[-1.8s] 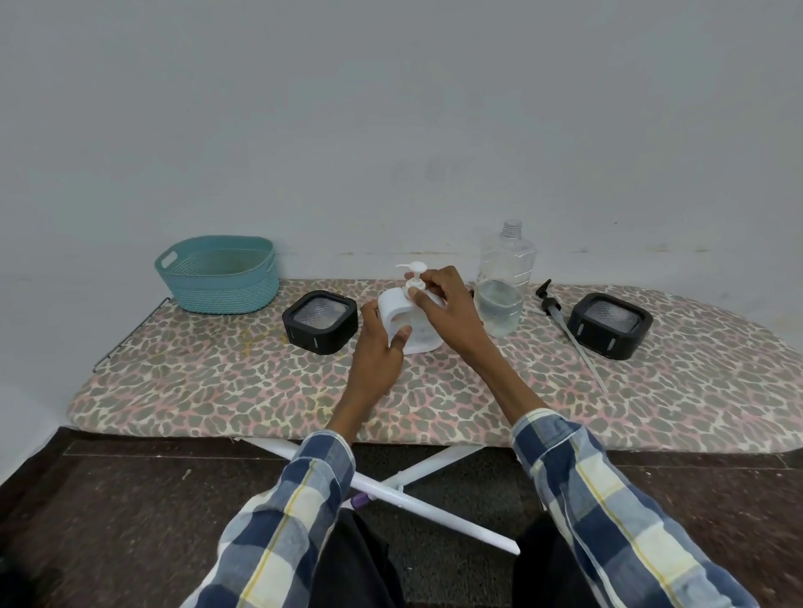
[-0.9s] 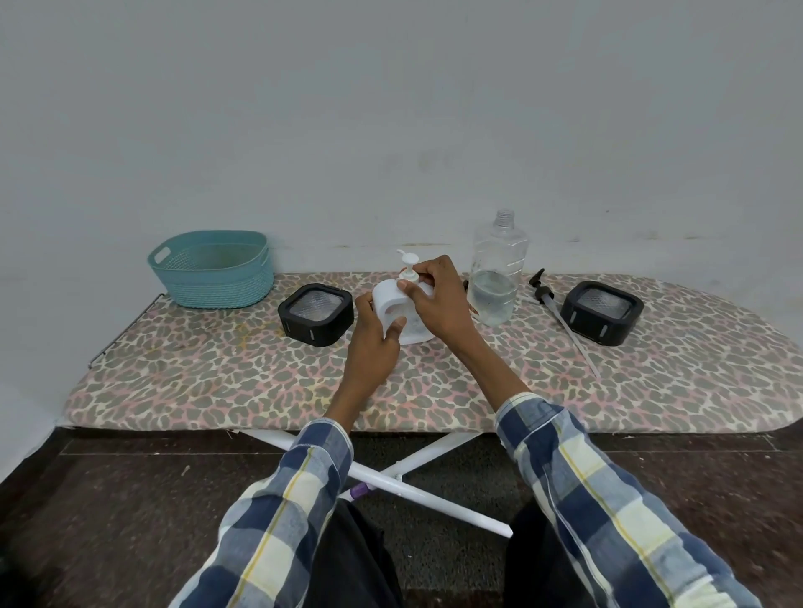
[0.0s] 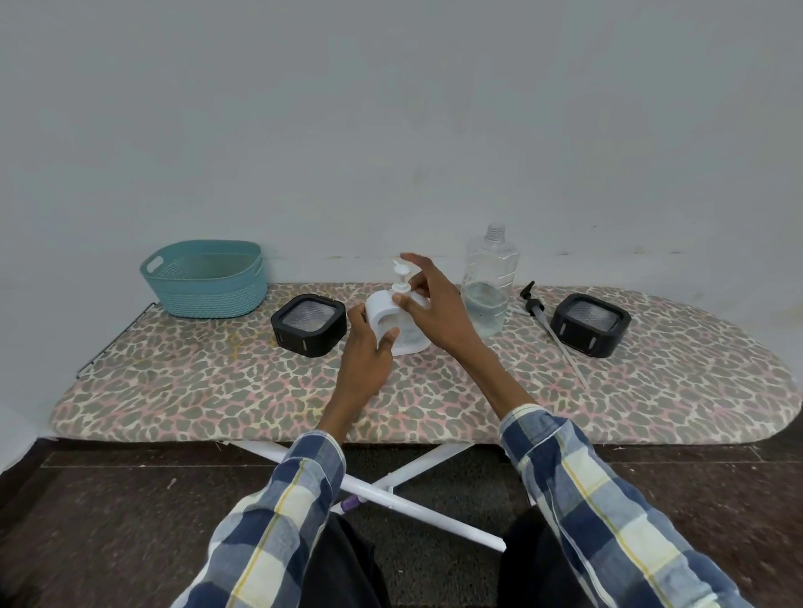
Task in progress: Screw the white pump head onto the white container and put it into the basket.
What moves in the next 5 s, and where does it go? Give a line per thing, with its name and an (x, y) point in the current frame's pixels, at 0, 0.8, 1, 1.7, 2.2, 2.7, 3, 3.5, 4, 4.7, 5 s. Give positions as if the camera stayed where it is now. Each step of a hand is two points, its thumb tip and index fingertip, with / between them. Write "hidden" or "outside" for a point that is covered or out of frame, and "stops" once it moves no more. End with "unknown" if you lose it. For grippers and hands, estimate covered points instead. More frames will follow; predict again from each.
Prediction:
white square dispenser container: (397, 322) (400, 322) (401, 318) (390, 326) (241, 254) (152, 234) (183, 259) (184, 263) (187, 265) (180, 266) (180, 266)
white pump head: (401, 277) (402, 279) (403, 279) (392, 286) (225, 203) (131, 192) (179, 225) (166, 237) stops
left hand: (393, 328)/(370, 310) (394, 328)/(371, 309) (392, 324)/(373, 298) (410, 339)/(377, 316) (248, 261)/(215, 249) (161, 242)/(123, 234) (178, 267)/(151, 259) (184, 268)/(154, 245) (184, 267)/(154, 256) (315, 271)/(311, 254) (401, 297)/(401, 286)
right hand: (399, 294)/(403, 262) (396, 297)/(398, 248) (399, 320)/(414, 281) (420, 313)/(410, 322) (306, 291)/(298, 277) (223, 283)/(208, 261) (241, 296)/(210, 275) (240, 297)/(209, 269) (233, 305)/(206, 264) (351, 300)/(337, 259) (437, 315)/(423, 279)

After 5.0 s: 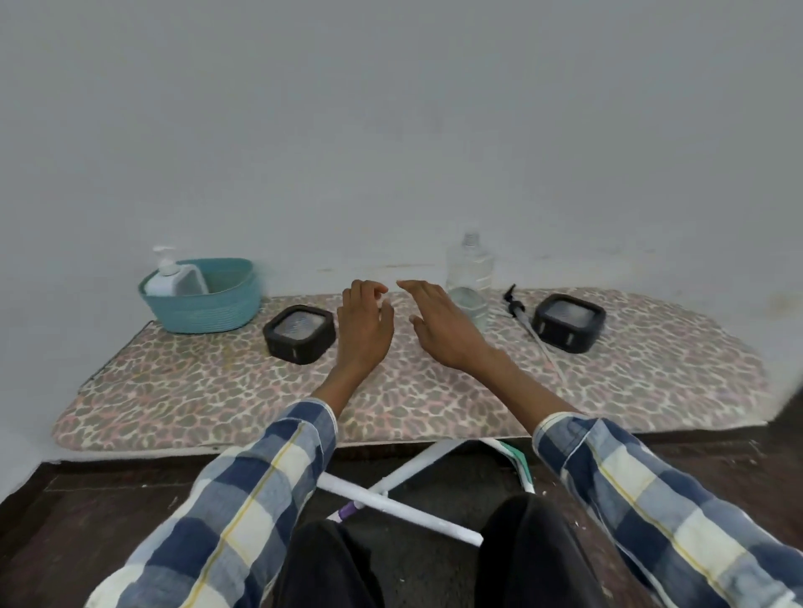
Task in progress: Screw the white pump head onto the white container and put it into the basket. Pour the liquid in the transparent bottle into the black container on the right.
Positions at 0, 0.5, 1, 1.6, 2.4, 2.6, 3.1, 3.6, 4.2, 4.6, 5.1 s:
black square dispenser container: (568, 322) (561, 313) (561, 310) (449, 327) (396, 315) stops
transparent plastic bottle: (469, 278) (469, 278) (469, 278) (469, 278) (465, 286) (466, 288) (447, 299) (461, 288) (462, 300) (462, 297) (465, 293)
left hand: (383, 303)/(383, 294) (465, 314)/(456, 304) (453, 311)/(449, 300) (449, 327)/(425, 309) (380, 308)/(367, 288) (377, 308)/(365, 288) (376, 308)/(362, 290) (373, 308)/(363, 288) (375, 312)/(370, 286) stops
right hand: (417, 319)/(403, 286) (538, 314)/(573, 289) (542, 337)/(580, 288) (442, 358)/(464, 294) (444, 298)/(483, 277) (444, 301)/(476, 277) (434, 323)/(454, 280) (447, 315)/(459, 272) (473, 331)/(464, 277) (474, 328)/(464, 276) (480, 321)/(464, 267)

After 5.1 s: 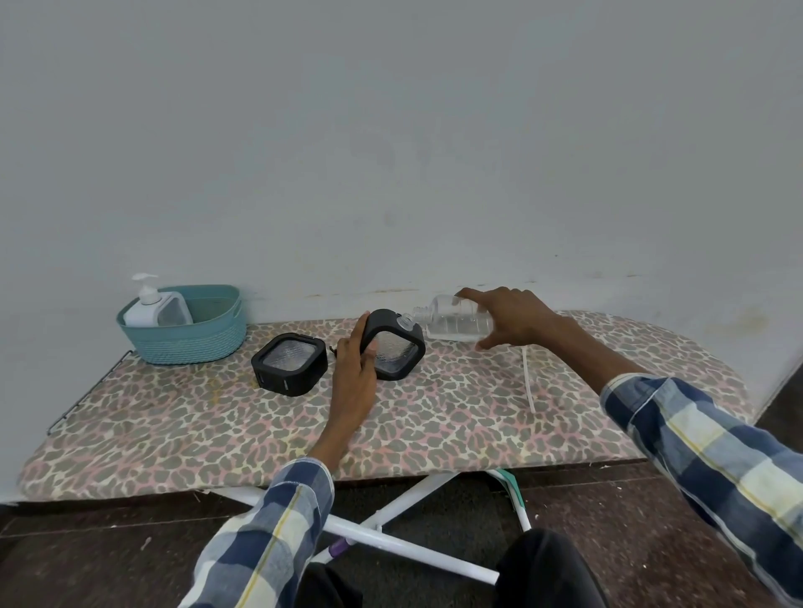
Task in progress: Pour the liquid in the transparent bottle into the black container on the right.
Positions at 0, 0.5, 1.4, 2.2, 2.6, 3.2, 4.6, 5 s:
right hand: (475, 348)/(458, 294) (477, 342)/(458, 292) (476, 331)/(456, 285) (479, 330)/(455, 287) stops

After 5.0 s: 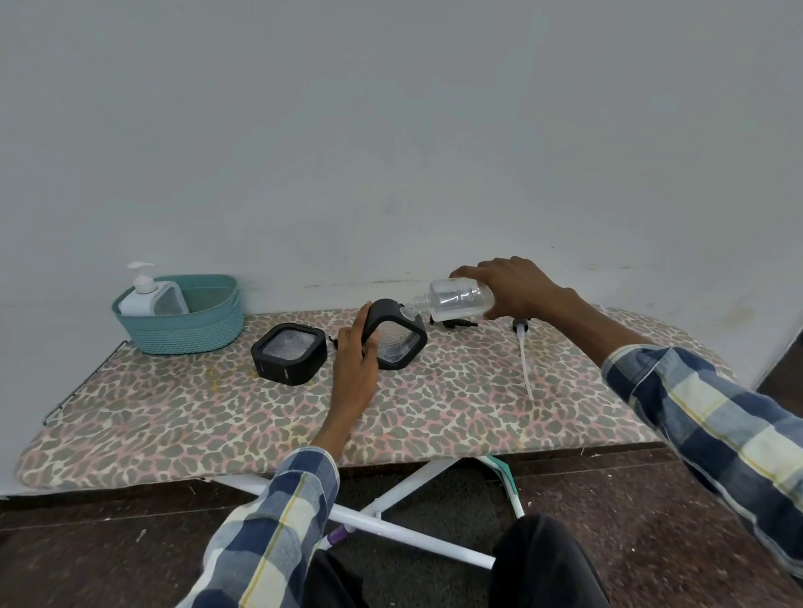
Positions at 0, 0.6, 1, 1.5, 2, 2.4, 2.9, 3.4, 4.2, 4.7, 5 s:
left hand: (376, 328)/(368, 303) (377, 327)/(368, 302) (378, 327)/(368, 302) (377, 328)/(368, 303) (377, 327)/(369, 303) (377, 328)/(369, 302) (377, 328)/(369, 302) (377, 329)/(370, 302) (375, 330)/(362, 306) (370, 330)/(357, 321) (370, 333)/(364, 327)
right hand: (479, 314)/(454, 275) (482, 310)/(455, 274) (482, 311)/(455, 275) (481, 310)/(455, 273) (482, 308)/(454, 272) (483, 310)/(455, 273) (486, 306)/(456, 272) (483, 308)/(455, 271) (471, 326)/(455, 278) (446, 313)/(471, 285) (441, 326)/(471, 300)

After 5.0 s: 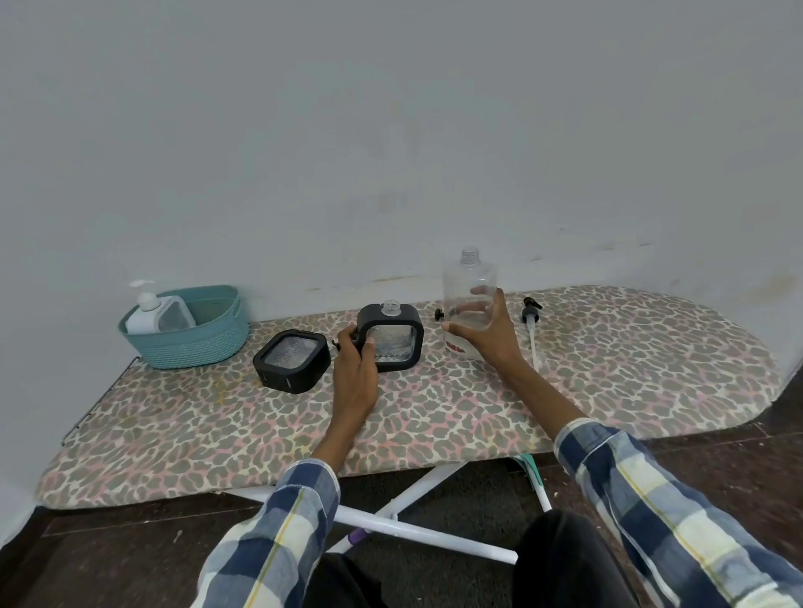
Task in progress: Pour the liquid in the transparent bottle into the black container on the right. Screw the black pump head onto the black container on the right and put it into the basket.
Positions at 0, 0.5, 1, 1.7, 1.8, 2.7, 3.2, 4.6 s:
black square dispenser container: (390, 337) (390, 340) (401, 339) (402, 340) stops
black pump head with short stem: (336, 345) (336, 345) (336, 345) hidden hidden (340, 294) (352, 278) (399, 302)
left hand: (368, 337)/(363, 330) (368, 342)/(362, 337) (374, 348)/(380, 337) (367, 347)/(363, 337) (364, 341)/(363, 336) (318, 298)/(337, 287) (316, 292)/(348, 270) (392, 304)/(401, 304)
right hand: (442, 325)/(473, 294) (481, 358)/(499, 325) (397, 349)/(424, 309) (403, 346)/(432, 312) (402, 347)/(431, 313) (403, 348)/(430, 314) stops

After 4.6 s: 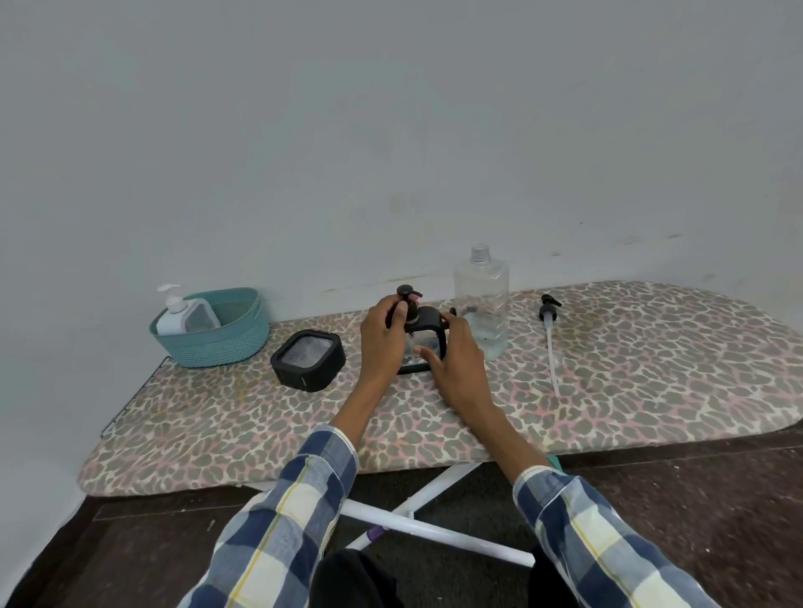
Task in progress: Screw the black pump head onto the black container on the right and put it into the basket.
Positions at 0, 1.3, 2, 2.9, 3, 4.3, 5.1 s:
black square dispenser container: (419, 341) (418, 341) (417, 341) (417, 341) (417, 341) (410, 353) (408, 354)
left hand: (402, 304)/(412, 304) (423, 309)/(403, 300) (413, 312)/(401, 305) (411, 313)/(403, 304) (411, 312)/(404, 303) (403, 297)/(398, 302) (397, 326)/(390, 327)
right hand: (417, 345)/(439, 318) (416, 346)/(437, 317) (417, 345)/(437, 316) (420, 343)/(435, 314) (420, 344)/(436, 314) (403, 360)/(430, 342) (390, 367)/(424, 336)

